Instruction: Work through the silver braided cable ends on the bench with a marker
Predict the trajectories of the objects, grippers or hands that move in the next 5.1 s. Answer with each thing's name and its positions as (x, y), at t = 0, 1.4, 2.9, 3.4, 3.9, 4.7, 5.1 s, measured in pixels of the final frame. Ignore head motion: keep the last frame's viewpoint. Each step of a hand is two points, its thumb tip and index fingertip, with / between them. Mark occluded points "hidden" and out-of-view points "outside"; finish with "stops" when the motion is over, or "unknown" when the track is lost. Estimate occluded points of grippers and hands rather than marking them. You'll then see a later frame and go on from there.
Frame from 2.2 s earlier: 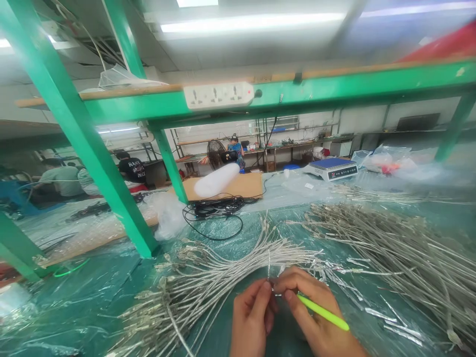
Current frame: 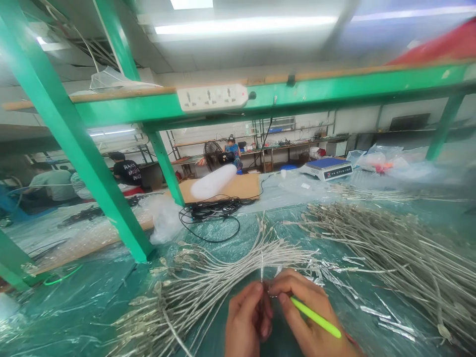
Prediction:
neon yellow-green marker: (314, 316) (315, 316) (309, 294) (310, 288) (326, 298) stops
silver braided cable: (263, 278) (268, 280) (273, 278) (265, 276) stops
left hand: (263, 283)/(270, 306) (269, 286)/(275, 312) (274, 289)/(272, 292) (264, 283)/(266, 298) (265, 281)/(265, 291) stops
right hand: (283, 298)/(273, 305) (283, 298)/(271, 304) (274, 281)/(279, 296) (274, 278)/(276, 289) (286, 280)/(278, 294) stops

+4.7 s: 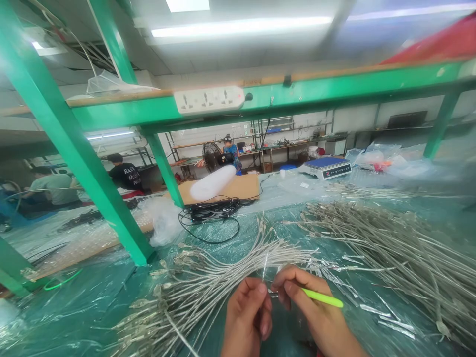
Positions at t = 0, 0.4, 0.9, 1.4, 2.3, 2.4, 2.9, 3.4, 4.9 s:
neon yellow-green marker: (321, 297) (321, 297) (320, 297) (318, 297) (322, 301) (321, 301) (321, 301) (317, 306) (307, 291)
right hand: (283, 281)/(277, 296) (283, 280)/(278, 296) (281, 280)/(276, 296) (281, 291)/(274, 310) (283, 284)/(277, 299) (282, 283)/(277, 299) (284, 282)/(278, 298) (282, 302)/(274, 324) (274, 279)/(277, 293)

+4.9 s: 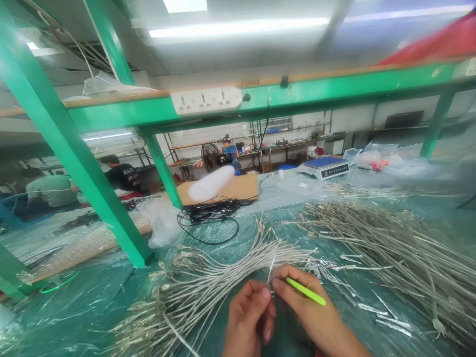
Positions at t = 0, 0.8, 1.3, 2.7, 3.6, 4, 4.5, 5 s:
neon yellow-green marker: (305, 291) (334, 334) (317, 315) (313, 323) (313, 321) (302, 287) (299, 289) (305, 284)
silver braided cable: (269, 281) (256, 274) (257, 275) (259, 275) (261, 276) (258, 274) (265, 280) (272, 280)
left hand: (268, 287)/(270, 296) (256, 280)/(259, 288) (257, 281)/(261, 292) (261, 283)/(261, 289) (263, 284)/(262, 289) (259, 283)/(261, 293) (265, 287)/(267, 292) (271, 291)/(276, 303)
right hand: (272, 280)/(276, 294) (295, 293)/(274, 289) (281, 291)/(268, 299) (279, 296)/(265, 303) (281, 293)/(269, 301) (280, 270)/(273, 276) (269, 291)/(268, 284) (275, 280)/(279, 291)

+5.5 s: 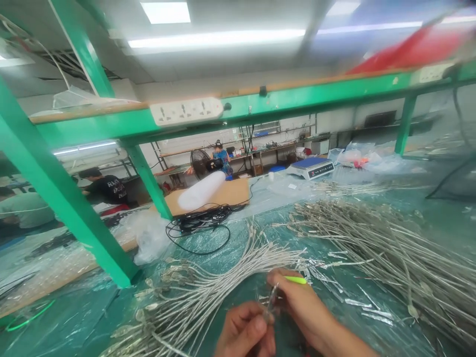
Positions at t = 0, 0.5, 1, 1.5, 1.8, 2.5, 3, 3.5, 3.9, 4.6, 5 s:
neon yellow-green marker: (295, 280) (289, 294) (291, 288) (299, 270) (285, 286) (287, 324) (295, 291) (283, 289) (291, 291) (294, 282) (293, 276)
silver braided cable: (271, 301) (254, 289) (260, 293) (254, 285) (254, 283) (247, 285) (244, 281) (258, 291) (263, 293) (255, 288) (251, 283)
left hand: (263, 318)/(273, 324) (256, 303)/(259, 304) (258, 307)/(265, 315) (252, 299)/(257, 297) (255, 297)/(251, 293) (250, 296)/(249, 296) (246, 293)/(247, 292) (257, 305)/(265, 303) (261, 308)/(269, 315) (256, 301)/(260, 303) (250, 294)/(255, 303)
right hand: (267, 277)/(273, 289) (260, 299)/(258, 299) (262, 284)/(266, 301) (273, 259)/(276, 279) (263, 294)/(257, 279) (262, 302)/(266, 316) (265, 280)/(270, 296) (264, 317)/(255, 283) (264, 303)/(261, 298) (265, 281)/(271, 291) (267, 270)/(272, 283)

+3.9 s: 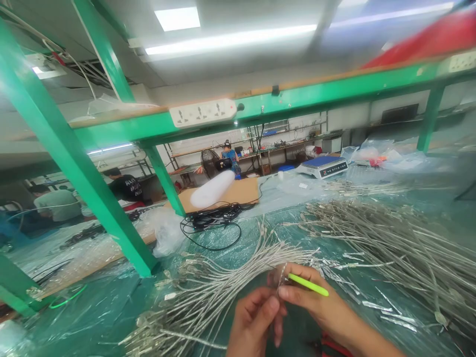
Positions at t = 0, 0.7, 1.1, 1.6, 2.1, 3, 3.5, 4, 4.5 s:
neon yellow-green marker: (308, 285) (309, 277) (307, 272) (307, 309) (307, 313) (309, 277) (306, 288) (311, 273) (316, 279)
silver braided cable: (279, 286) (271, 281) (266, 276) (267, 277) (270, 282) (260, 273) (273, 286) (275, 281) (277, 283)
left hand: (277, 299)/(284, 307) (272, 293)/(275, 295) (265, 286)/(271, 295) (267, 288)/(271, 296) (271, 289)/(275, 298) (261, 286)/(267, 287) (275, 295)/(281, 297) (275, 296)/(279, 296) (280, 294)/(276, 291)
right hand: (281, 294)/(277, 290) (281, 275)/(286, 285) (282, 265)/(286, 278) (284, 287)/(274, 281) (282, 285)/(274, 286) (287, 268)/(283, 271) (278, 294)/(273, 290) (283, 265)/(287, 279) (287, 262)/(297, 285)

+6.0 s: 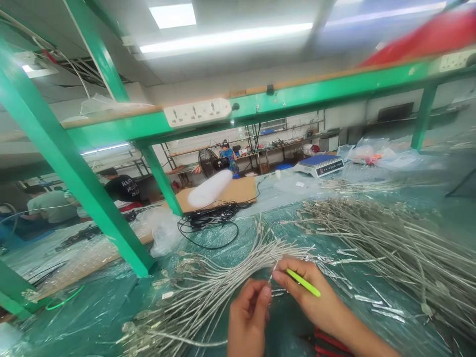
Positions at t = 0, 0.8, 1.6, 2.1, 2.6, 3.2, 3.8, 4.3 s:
neon yellow-green marker: (303, 282) (300, 287) (300, 291) (302, 277) (326, 299) (314, 293) (316, 294) (320, 279)
silver braided cable: (270, 279) (270, 280) (265, 278) (257, 273) (255, 271) (260, 275) (261, 276) (265, 277)
left hand: (270, 288)/(274, 293) (272, 291)/(271, 297) (261, 284)/(270, 306) (257, 280)/(264, 284) (258, 279)/(263, 290) (264, 283)/(268, 297) (264, 284)/(269, 295) (268, 288)/(271, 287)
right hand: (275, 274)/(283, 289) (273, 276)/(282, 290) (271, 284)/(271, 287) (274, 267)/(283, 289) (288, 278)/(273, 268) (280, 275)/(273, 285) (280, 277)/(274, 290) (285, 275)/(281, 289)

